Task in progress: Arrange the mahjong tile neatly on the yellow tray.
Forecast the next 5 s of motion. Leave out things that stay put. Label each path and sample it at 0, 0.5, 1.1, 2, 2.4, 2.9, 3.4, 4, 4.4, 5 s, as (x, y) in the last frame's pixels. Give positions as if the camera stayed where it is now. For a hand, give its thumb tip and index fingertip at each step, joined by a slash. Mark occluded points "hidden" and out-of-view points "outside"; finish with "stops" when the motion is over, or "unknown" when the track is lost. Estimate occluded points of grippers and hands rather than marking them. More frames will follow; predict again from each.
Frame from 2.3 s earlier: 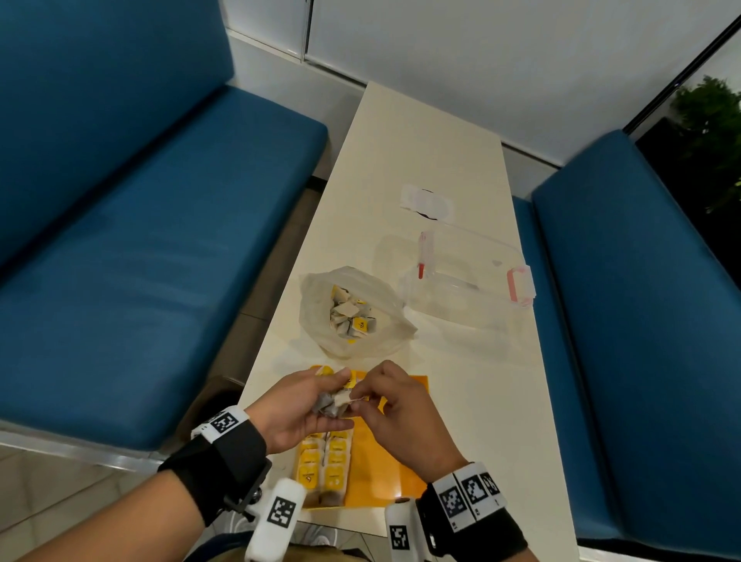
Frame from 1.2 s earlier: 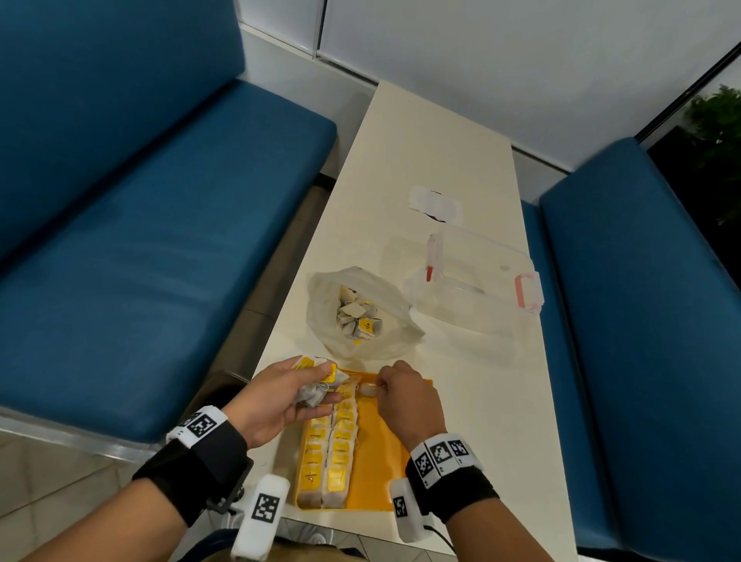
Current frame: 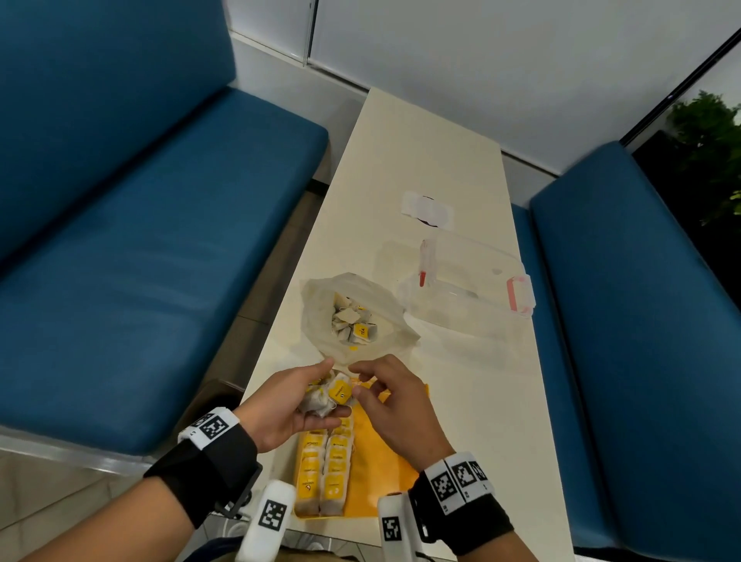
bunch of yellow and white tiles: (323, 396) (323, 409) (328, 396) (342, 395) (334, 386) (324, 379) (324, 384) (332, 400) (335, 410) (330, 402)
yellow and white tile: (340, 392) (350, 405) (362, 391) (374, 405) (379, 405) (367, 401) (364, 393) (366, 400) stops
yellow and white tile: hidden hidden hidden hidden hidden hidden hidden hidden (356, 379) (382, 380)
left hand: (335, 361)/(347, 381) (348, 383)/(352, 391) (353, 401)/(362, 389) (372, 413)/(369, 408) (362, 394)/(363, 398) (348, 386)/(350, 386) (351, 385)/(351, 386) (332, 341)/(363, 388) (361, 377)/(367, 396) (351, 404)/(355, 394)
right hand: (355, 386)/(349, 366) (358, 402)/(340, 390) (371, 387)/(374, 385) (382, 402)/(384, 404) (384, 411)/(385, 412) (374, 405)/(371, 405) (364, 398)/(367, 403) (374, 382)/(376, 373) (361, 377)/(368, 380) (393, 373)/(394, 375)

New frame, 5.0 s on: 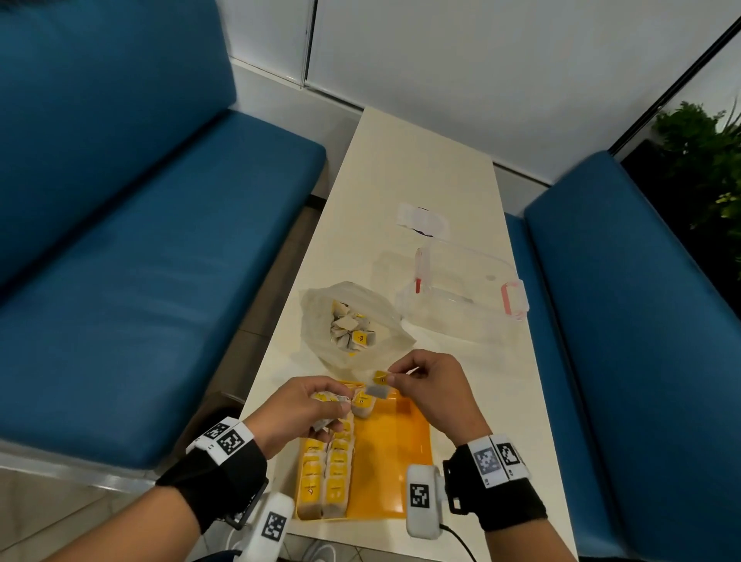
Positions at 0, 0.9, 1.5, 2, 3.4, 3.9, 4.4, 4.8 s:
bunch of yellow and white tiles: (329, 406) (327, 408) (322, 407) (330, 415) (324, 393) (315, 390) (307, 387) (306, 402)
yellow and white tile: (379, 382) (364, 410) (360, 406) hidden (364, 406) stops
yellow and white tile: hidden hidden hidden (343, 398) (371, 398) (370, 402) (367, 428) (362, 416)
left hand: (349, 407)/(354, 397) (346, 402)/(349, 396) (323, 358)/(347, 393) (340, 359)/(362, 390) (355, 402)/(356, 390) (370, 411)/(363, 414) (332, 385)/(334, 390) (311, 350)/(332, 384)
right hand: (390, 376)/(391, 377) (372, 410)/(373, 407) (366, 407)/(370, 405) (352, 404)/(350, 392) (384, 402)/(388, 401) (378, 404)/(378, 403) (377, 431)/(379, 429) (370, 417)/(374, 416)

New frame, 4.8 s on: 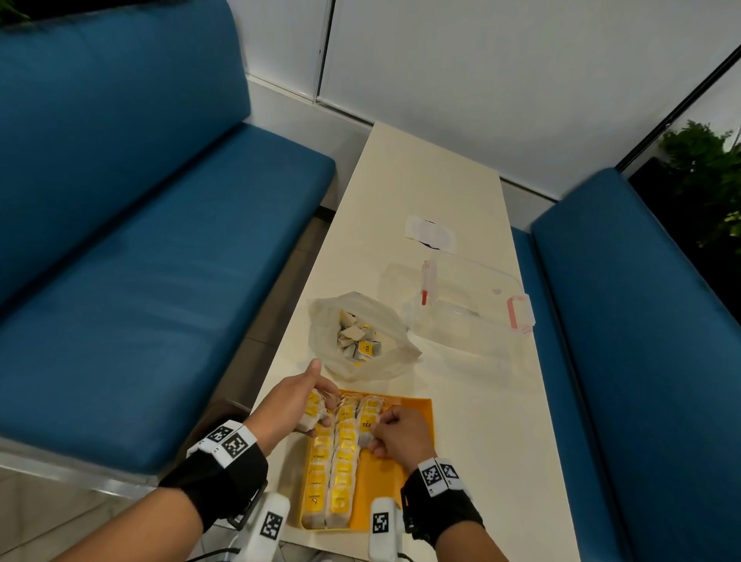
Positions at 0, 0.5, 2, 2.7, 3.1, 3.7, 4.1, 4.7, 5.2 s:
yellow and white tile: hidden (349, 404) (385, 420) (369, 443) (369, 440) (370, 434) stops
yellow and white tile: hidden hidden (348, 384) (345, 381) (346, 381) (354, 383) (368, 388) (376, 451) (367, 447)
left hand: (318, 359)/(338, 393) (326, 357)/(351, 385) (347, 379)/(351, 389) (344, 377)/(347, 389) (344, 376)/(347, 390) (353, 378)/(357, 388) (366, 395)/(368, 402) (346, 372)/(354, 392) (335, 361)/(351, 392)
right hand: (375, 428)/(379, 426) (361, 399)/(359, 394) (390, 421)/(394, 416) (378, 442)/(379, 437) (380, 437)/(380, 433) (372, 398)/(377, 396) (375, 390)/(377, 393) (383, 449)/(385, 447) (372, 446)/(375, 440)

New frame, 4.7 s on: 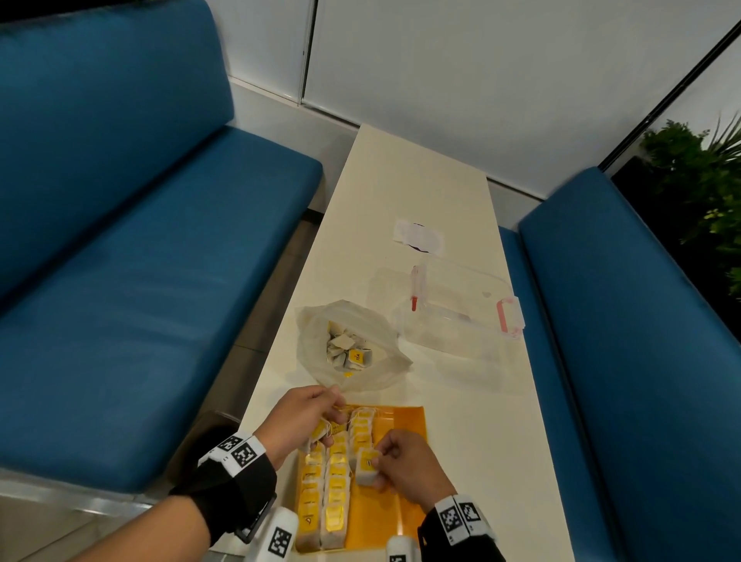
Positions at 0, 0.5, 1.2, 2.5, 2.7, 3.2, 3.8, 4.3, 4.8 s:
translucent plastic bag: (348, 345) (348, 345) (348, 345) (348, 345) (348, 345) (348, 345) (357, 332) (356, 332) (365, 335)
bunch of yellow and white tiles: (347, 350) (347, 350) (347, 350) (347, 350) (347, 350) (347, 350) (347, 350) (358, 350) (365, 350)
yellow and white tile: (320, 430) (317, 427) hidden (370, 489) (364, 483) (360, 471) stops
left hand: (336, 384)/(345, 404) (325, 373)/(342, 404) (344, 360)/(366, 383) (316, 436)/(314, 397) (315, 435)/(315, 396) (319, 435)/(316, 397) (348, 339)/(351, 328) unknown
right hand: (376, 461)/(377, 459) (365, 458)/(368, 452) (340, 426)/(346, 430) (375, 486)/(378, 483) (370, 480)/(372, 476) (364, 471)/(371, 463) (402, 345)/(399, 346) (391, 341)/(387, 341) (404, 353)/(399, 351)

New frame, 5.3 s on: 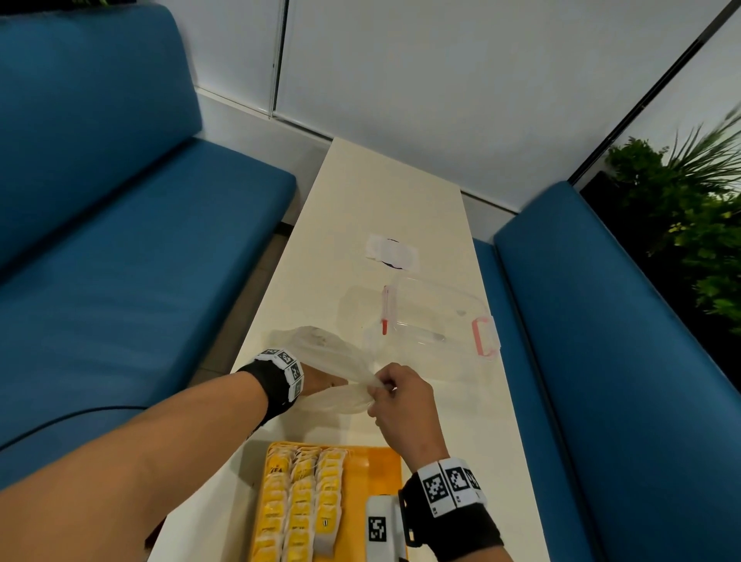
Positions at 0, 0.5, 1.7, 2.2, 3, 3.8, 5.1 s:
translucent plastic bag: (330, 367) (333, 370) (335, 365) (321, 379) (318, 391) stops
bunch of yellow and white tiles: hidden hidden (351, 378) (316, 441) (302, 478) (268, 503) (259, 515)
yellow and white tile: hidden hidden hidden hidden (344, 462) (356, 479) (323, 544)
left hand: (341, 386)/(334, 383) (340, 381)/(332, 384) (353, 362)/(361, 370) (325, 415)/(330, 395) (325, 460)/(342, 451) (312, 466)/(313, 459) (300, 477)/(308, 466)
right hand: (375, 389)/(369, 388) (380, 388)/(374, 390) (394, 381)/(389, 387) (383, 399)/(383, 403) (348, 473)/(344, 431) (353, 487)/(368, 487) (328, 544)/(339, 531)

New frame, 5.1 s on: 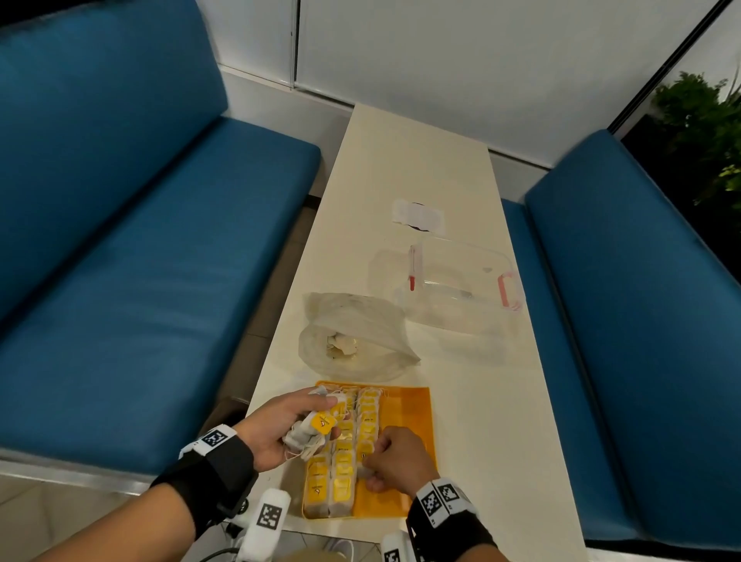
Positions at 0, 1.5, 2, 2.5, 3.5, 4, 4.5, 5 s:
bunch of yellow and white tiles: (313, 426) (313, 423) (327, 435) (325, 427) (318, 425) (318, 426) (323, 428) (317, 424)
yellow and white tile: hidden (375, 404) (366, 406) (370, 403) (368, 467) stops
yellow and white tile: hidden hidden hidden hidden (345, 413) (345, 412) (352, 407) (375, 382)
left hand: (343, 403)/(349, 399) (339, 393)/(348, 395) (361, 420)/(374, 403) (357, 408)/(361, 411) (342, 401)/(348, 408) (343, 401)/(348, 403) (349, 395)/(358, 406) (338, 388)/(352, 399)
right hand: (369, 463)/(378, 453) (378, 400)/(389, 403) (369, 400)/(374, 402) (375, 407)/(381, 408) (372, 470)/(377, 465) (371, 461)/(377, 459) (350, 413)/(355, 409) (382, 385)/(388, 385)

